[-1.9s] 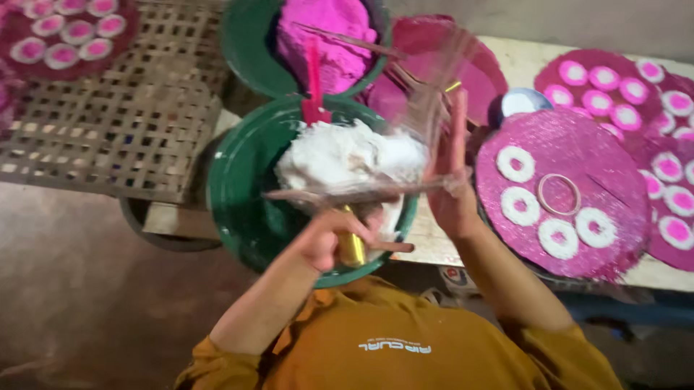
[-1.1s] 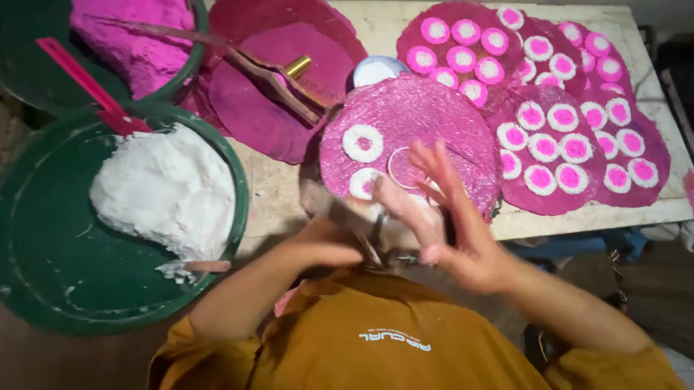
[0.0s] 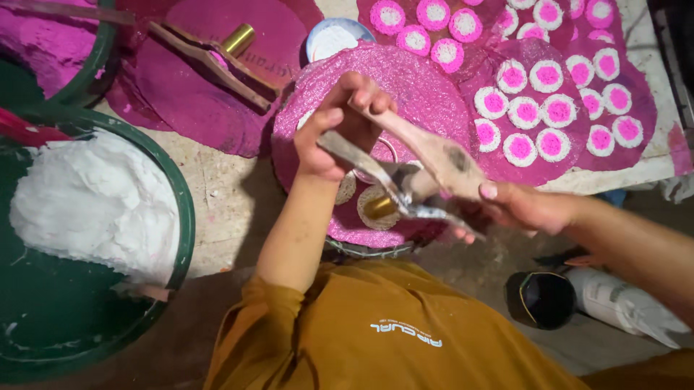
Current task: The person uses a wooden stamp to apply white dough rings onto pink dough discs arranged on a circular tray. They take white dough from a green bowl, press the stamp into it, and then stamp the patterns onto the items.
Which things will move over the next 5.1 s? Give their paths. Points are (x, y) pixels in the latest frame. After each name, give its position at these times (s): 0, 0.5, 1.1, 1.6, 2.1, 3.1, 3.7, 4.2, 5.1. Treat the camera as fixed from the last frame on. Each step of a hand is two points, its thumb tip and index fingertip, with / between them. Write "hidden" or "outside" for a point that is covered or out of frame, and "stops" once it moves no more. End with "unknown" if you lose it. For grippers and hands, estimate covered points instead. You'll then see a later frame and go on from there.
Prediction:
wooden dough press with brass nozzle: (418, 182) (415, 144) (385, 140) (392, 132) (412, 139) (564, 188) (535, 149) (393, 174) (378, 140)
thin pink ring mold: (376, 158) (376, 158) (376, 158) (376, 158) (376, 158) (376, 158) (342, 137) (347, 175) (347, 175)
left hand: (328, 117)/(355, 90) (317, 102)/(335, 65) (284, 80)/(297, 82) (301, 68)/(317, 73) (318, 74)/(348, 81) (331, 78)/(326, 62) (334, 186)/(336, 149) (281, 121)/(345, 88) (276, 87)/(304, 102)
right hand: (479, 186)/(442, 211) (469, 145)/(456, 185) (426, 147)/(427, 162) (428, 143)/(434, 159) (458, 149)/(464, 179) (584, 244)/(536, 207) (560, 200)/(504, 168) (437, 175)/(414, 202) (407, 150)/(414, 148)

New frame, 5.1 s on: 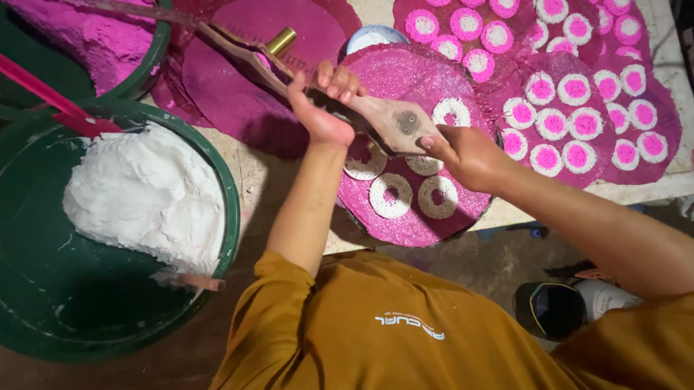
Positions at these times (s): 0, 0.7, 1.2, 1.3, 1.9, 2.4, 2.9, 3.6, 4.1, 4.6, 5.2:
wooden dough press with brass nozzle: (393, 128) (462, 136) (554, 194) (551, 196) (443, 327) (135, 318) outside outside outside outside outside
thin pink ring mold: (363, 158) (359, 154) (375, 113) (384, 101) (350, 87) stops
wooden dough spatula: (195, 282) (195, 282) (195, 282) (195, 282) (195, 282) (195, 282) (195, 282) (111, 198) outside outside outside
left hand: (299, 71)/(324, 88) (372, 149)/(356, 95) (375, 147)/(370, 68) (385, 135)/(389, 54) (443, 322)/(469, 285) (131, 308)/(140, 314) outside outside outside outside outside
right hand: (420, 138)/(428, 140) (505, 147)/(491, 181) (576, 235)/(510, 221) (578, 238)/(513, 224) (489, 314)/(495, 267) (272, 372)/(298, 316) (37, 198)/outside (142, 206)/(135, 203) outside (44, 184)/(2, 157) (5, 203)/outside

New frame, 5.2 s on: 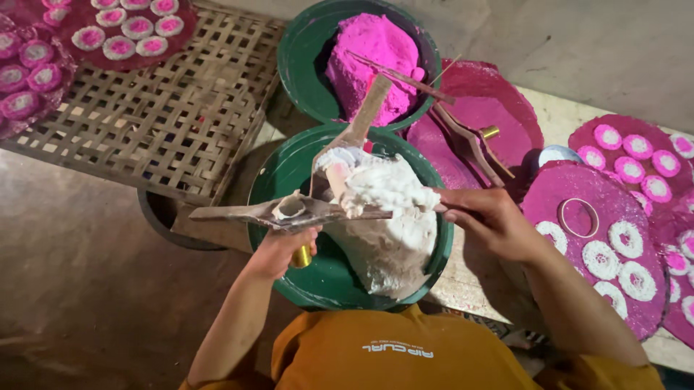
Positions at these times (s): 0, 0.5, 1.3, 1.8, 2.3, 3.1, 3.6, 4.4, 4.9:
wooden dough press with brass nozzle: (301, 206) (267, 167) (310, 194) (299, 176) (322, 166) (320, 191) (401, 223) (390, 255) (448, 239)
wooden dough spatula: (436, 204) (405, 223) (385, 192) (397, 186) (378, 187) (369, 203) (472, 295) stops
left hand: (316, 231)/(315, 214) (296, 192)/(285, 162) (334, 195)/(329, 170) (314, 179)/(304, 153) (331, 179)/(311, 141) (324, 185)/(329, 179) (381, 258)/(405, 239) (390, 278)/(396, 251) (438, 247)/(446, 223)
right hand: (451, 217)/(440, 199) (415, 233)/(402, 219) (460, 222)/(422, 192) (427, 211)/(419, 189) (394, 207)/(391, 188) (414, 225)/(396, 210) (500, 201)/(477, 132) (430, 292)/(431, 254) (515, 308)/(466, 255)

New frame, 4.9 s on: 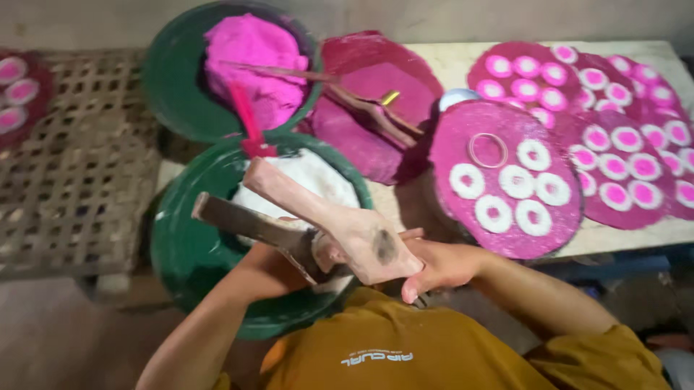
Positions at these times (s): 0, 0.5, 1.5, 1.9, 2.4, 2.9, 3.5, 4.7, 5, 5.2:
wooden dough press with brass nozzle: (342, 247) (635, 219) (662, 185) (637, 169) (627, 174) (565, 197) (525, 180) (547, 187) (620, 165) (644, 184)
thin pink ring mold: (487, 151) (487, 151) (487, 151) (487, 151) (482, 205) (499, 201) stops
round tray lined with pink mesh: (506, 179) (504, 194) (525, 191) stops
left hand: (333, 257)/(337, 231) (468, 128)/(459, 113) (419, 212)/(391, 202) (480, 190)/(470, 179) (473, 197)/(465, 184) (502, 154)/(527, 122) (440, 148)/(459, 134) (469, 144)/(488, 139) (489, 229)/(488, 170) (490, 228)/(485, 170)
right hand: (408, 297)/(368, 254) (623, 284)/(599, 233) (664, 245)/(623, 205) (646, 231)/(604, 203) (643, 230)/(602, 198) (625, 195)/(563, 241) (569, 174)/(539, 195) (587, 188)/(583, 222) outside/(610, 203) outside/(612, 215)

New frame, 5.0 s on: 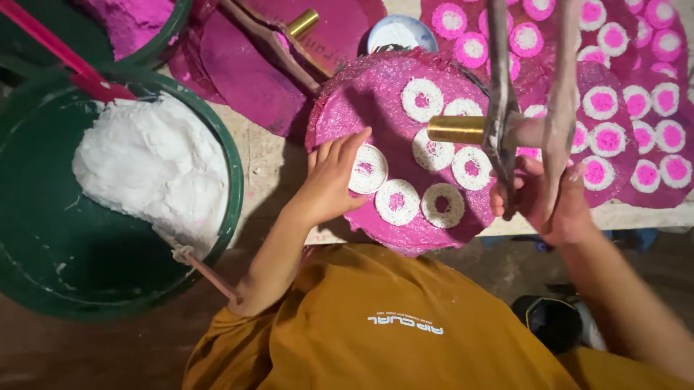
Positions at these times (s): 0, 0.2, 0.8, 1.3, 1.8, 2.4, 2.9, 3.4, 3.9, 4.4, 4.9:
wooden dough press with brass nozzle: (518, 131) (539, 158) (554, 170) (429, 111) (414, 113) (412, 110) (510, 79) (547, 141) (542, 145) (507, 130) (379, 125)
thin pink ring mold: (364, 169) (370, 165) (391, 124) (392, 135) (392, 135) (392, 135) (390, 128) (362, 105) (356, 155) stops
round tray lined with pink mesh: (403, 152) (403, 152) (403, 152) (403, 152) (403, 152) (403, 152) (403, 152) (403, 152) (419, 156) (419, 153) (418, 163)
left hand: (365, 199)/(363, 130) (366, 199)/(365, 127) (395, 148)/(388, 84) (317, 30)/(354, 36) (327, 61)/(344, 63) (331, 52)/(346, 59) (398, 143)/(375, 79) (370, 137)/(338, 65) (332, 109)/(308, 79) (331, 167)/(307, 144) (279, 65)/(300, 78)
right hand: (589, 169)/(503, 175) (595, 210)/(502, 190) (605, 224)/(513, 193) (468, 110)/(458, 149) (452, 114)/(461, 154) (448, 114)/(457, 148) (549, 107)/(498, 127) (578, 185)/(523, 168) (578, 187)/(528, 171) (545, 166)/(489, 174) (417, 123)/(430, 159)

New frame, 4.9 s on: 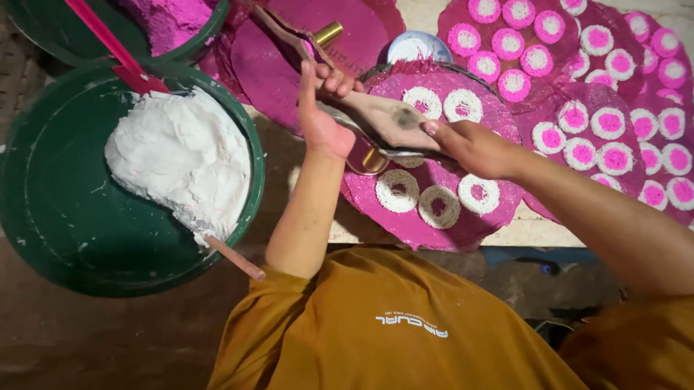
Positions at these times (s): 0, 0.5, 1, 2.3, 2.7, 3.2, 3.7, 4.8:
wooden dough press with brass nozzle: (393, 125) (388, 137) (381, 135) (523, 153) (520, 152) (523, 156) (525, 151) (363, 325)
thin pink ring mold: (368, 154) (368, 154) (368, 154) (361, 152) (360, 149) (359, 152) (345, 139) (234, 114)
left hand: (301, 65)/(320, 78) (312, 84)/(322, 100) (311, 75)/(318, 92) (379, 189)/(379, 156) (380, 161)/(371, 128) (373, 163)/(375, 143) (354, 172)/(315, 103) (357, 336)/(385, 300)
right hand: (429, 124)/(440, 161) (423, 137)/(437, 163) (412, 138)/(419, 158) (549, 184)/(497, 191) (547, 184)/(496, 191) (551, 188)/(498, 191) (551, 185)/(499, 188) (421, 333)/(407, 273)

